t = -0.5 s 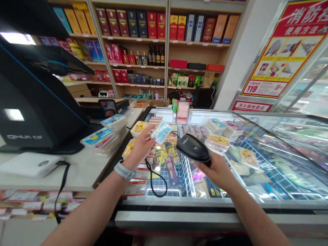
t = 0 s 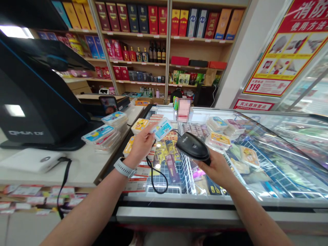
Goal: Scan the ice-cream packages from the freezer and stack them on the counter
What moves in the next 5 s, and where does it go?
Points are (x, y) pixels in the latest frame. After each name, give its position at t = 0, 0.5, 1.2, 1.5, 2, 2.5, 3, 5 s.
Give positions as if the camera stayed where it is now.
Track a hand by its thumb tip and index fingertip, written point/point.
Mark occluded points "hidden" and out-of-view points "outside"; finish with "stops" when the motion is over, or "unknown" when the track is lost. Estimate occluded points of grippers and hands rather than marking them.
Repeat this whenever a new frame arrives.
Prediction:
black barcode scanner: (193, 147) (192, 147) (191, 147) (192, 147) (192, 147) (193, 147) (194, 146) (199, 140)
blue-label plastic package: (162, 128) (161, 128) (161, 128) (158, 126) (146, 133) (134, 141) stops
left hand: (156, 135)/(157, 124) (155, 134)/(157, 123) (154, 134)/(157, 122) (150, 131)/(152, 120) (130, 138)/(133, 129) (135, 153)/(138, 146) (148, 153)/(150, 143) unknown
right hand: (194, 159)/(195, 156) (193, 159)/(195, 156) (193, 159)/(195, 158) (193, 159)/(195, 156) (194, 160)/(195, 156) (194, 159)/(195, 155) (196, 159)/(196, 155) (201, 153)/(201, 145)

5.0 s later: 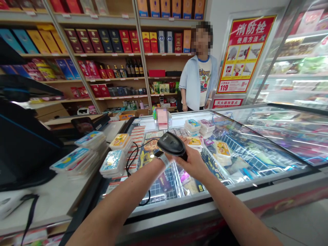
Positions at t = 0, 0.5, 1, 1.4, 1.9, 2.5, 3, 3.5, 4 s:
black barcode scanner: (172, 145) (172, 145) (171, 146) (168, 149) stops
yellow-label plastic package: hidden hidden (151, 147) (141, 142) (139, 140) (138, 139) (137, 139) (113, 131) (110, 132)
right hand: (174, 156)/(175, 149) (174, 157)/(175, 152) (172, 158)/(173, 153) (170, 160)/(171, 156) stops

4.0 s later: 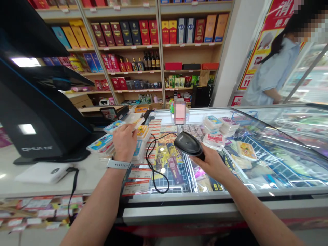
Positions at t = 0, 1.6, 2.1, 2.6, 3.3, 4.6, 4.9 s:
black barcode scanner: (189, 144) (196, 138) (194, 139) (193, 140) (192, 143) stops
yellow-label plastic package: (135, 122) (139, 129) stops
red-label plastic package: (215, 139) (215, 139) hidden hidden (170, 134) (160, 131) (135, 142)
right hand: (190, 156)/(192, 151) (197, 150)/(197, 143) (196, 150)/(196, 144) (195, 151)/(196, 147) (194, 155)/(194, 149) stops

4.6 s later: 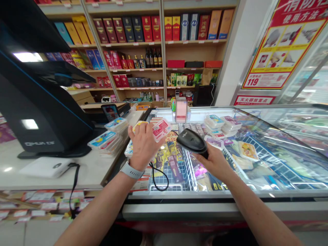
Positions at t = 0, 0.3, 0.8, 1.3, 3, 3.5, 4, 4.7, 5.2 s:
black barcode scanner: (192, 141) (192, 142) (192, 142) (193, 141) (201, 139) (202, 140) (199, 140) (195, 140) (194, 140)
red-label plastic package: (160, 129) (135, 139) (135, 143) hidden (132, 144) stops
purple-label plastic package: (214, 142) (214, 142) (214, 142) (214, 142) hidden hidden (184, 140) (174, 128) (169, 126)
left hand: (164, 137)/(153, 127) (143, 145)/(129, 141) (141, 146)/(127, 141) (158, 148)/(151, 136) unknown
right hand: (194, 153)/(195, 148) (193, 153)/(195, 150) (193, 153)/(195, 149) (195, 152)/(195, 147) (199, 151)/(203, 147) (201, 150)/(204, 149) unknown

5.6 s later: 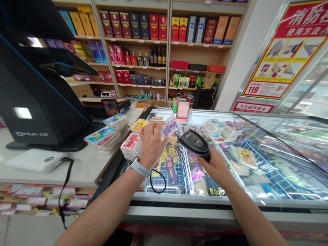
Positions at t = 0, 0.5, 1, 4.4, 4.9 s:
black barcode scanner: (195, 143) (195, 144) (195, 143) (209, 137) (204, 138)
purple-label plastic package: (170, 126) (171, 126) (163, 123) (130, 139) (130, 139)
left hand: (167, 138)/(164, 123) (167, 137)/(164, 123) (164, 133)/(157, 120) unknown
right hand: (196, 154)/(195, 148) (195, 155)/(195, 149) (195, 154)/(195, 148) (207, 148)/(209, 142) (203, 149)/(205, 143)

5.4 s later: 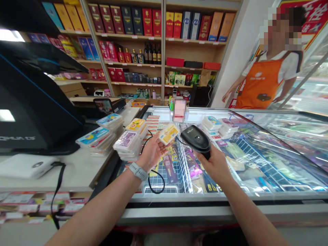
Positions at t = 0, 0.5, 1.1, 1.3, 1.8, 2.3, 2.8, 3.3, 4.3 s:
black barcode scanner: (196, 139) (189, 144) (188, 145) (187, 145) (188, 145) (193, 141) (196, 139) stops
left hand: (159, 133)/(167, 134) (154, 131)/(164, 132) (153, 131)/(163, 131) (152, 130)/(163, 131) (153, 131)/(163, 131) (168, 139)/(166, 136) (170, 142)/(167, 141) (179, 126)/(178, 126) (159, 141)/(156, 139)
right hand: (195, 151)/(197, 145) (191, 155)/(192, 149) (191, 156)/(192, 153) (190, 156)/(192, 153) (190, 156)/(191, 151) (194, 152)/(195, 146) (196, 150)/(197, 144) (198, 149)/(199, 144) (198, 150)/(199, 141)

